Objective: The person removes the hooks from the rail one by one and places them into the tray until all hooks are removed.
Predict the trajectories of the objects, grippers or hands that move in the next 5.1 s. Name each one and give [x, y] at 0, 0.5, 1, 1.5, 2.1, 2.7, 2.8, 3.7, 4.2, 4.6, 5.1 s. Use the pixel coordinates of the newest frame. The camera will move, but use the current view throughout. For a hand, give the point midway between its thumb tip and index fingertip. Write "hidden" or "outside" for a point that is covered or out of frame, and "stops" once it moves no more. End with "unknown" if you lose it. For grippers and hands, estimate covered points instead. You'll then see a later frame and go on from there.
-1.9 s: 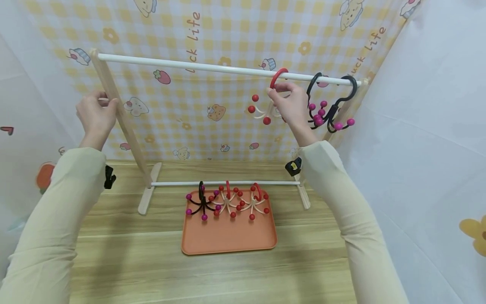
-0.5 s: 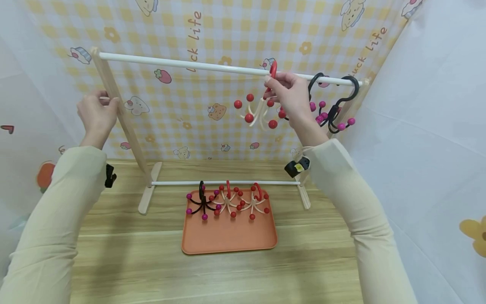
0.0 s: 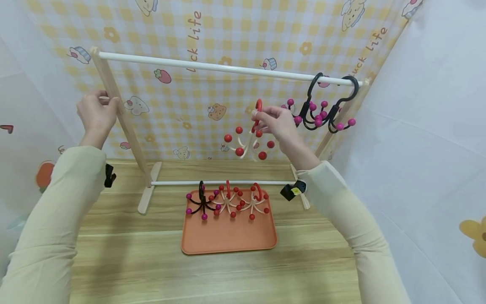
cream claw hook with red balls: [251, 139] [237, 170] [225, 188] [211, 208] [203, 225] [201, 230] stops
right hand: [251, 113] [235, 144] [220, 165] [206, 190] [196, 212] [194, 221] [194, 222] [201, 212] [218, 195] [231, 185] [248, 160]

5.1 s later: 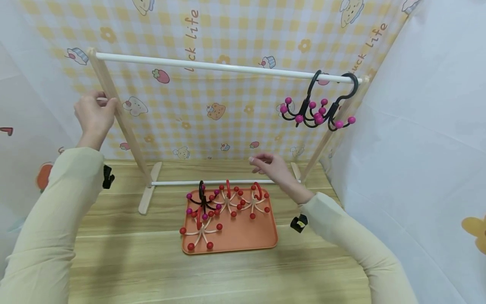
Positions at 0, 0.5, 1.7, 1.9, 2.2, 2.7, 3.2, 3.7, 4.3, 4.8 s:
black claw hook with magenta balls: [305, 106] [305, 106] [304, 106] [304, 107] [304, 106] [301, 100] [294, 106] [274, 134] [262, 155] [252, 178]
right hand: [248, 159] [274, 122] [310, 80] [306, 80] [306, 79] [308, 72] [299, 77] [278, 107] [263, 134] [253, 160]

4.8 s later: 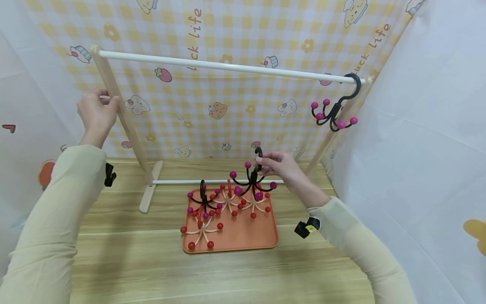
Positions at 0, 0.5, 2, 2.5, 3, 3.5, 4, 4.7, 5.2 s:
black claw hook with magenta balls: [254, 177] [244, 198] [231, 226] stops
right hand: [255, 160] [245, 183] [228, 218] [227, 222] [241, 204] [264, 166] [279, 145] [307, 120] [339, 99]

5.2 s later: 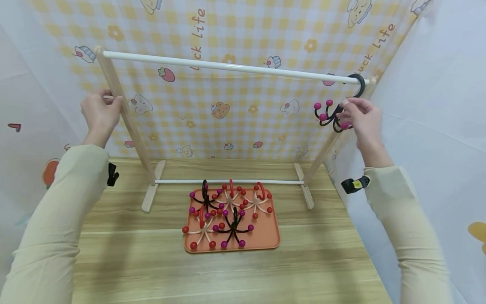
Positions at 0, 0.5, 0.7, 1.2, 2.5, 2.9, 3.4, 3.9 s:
black claw hook with magenta balls: [337, 111] [337, 111] [337, 111] [338, 110] [316, 129] [305, 150] [296, 168] [287, 185]
right hand: [343, 99] [367, 86] [362, 89] [350, 88] [329, 104] [314, 127] [302, 151] [292, 168]

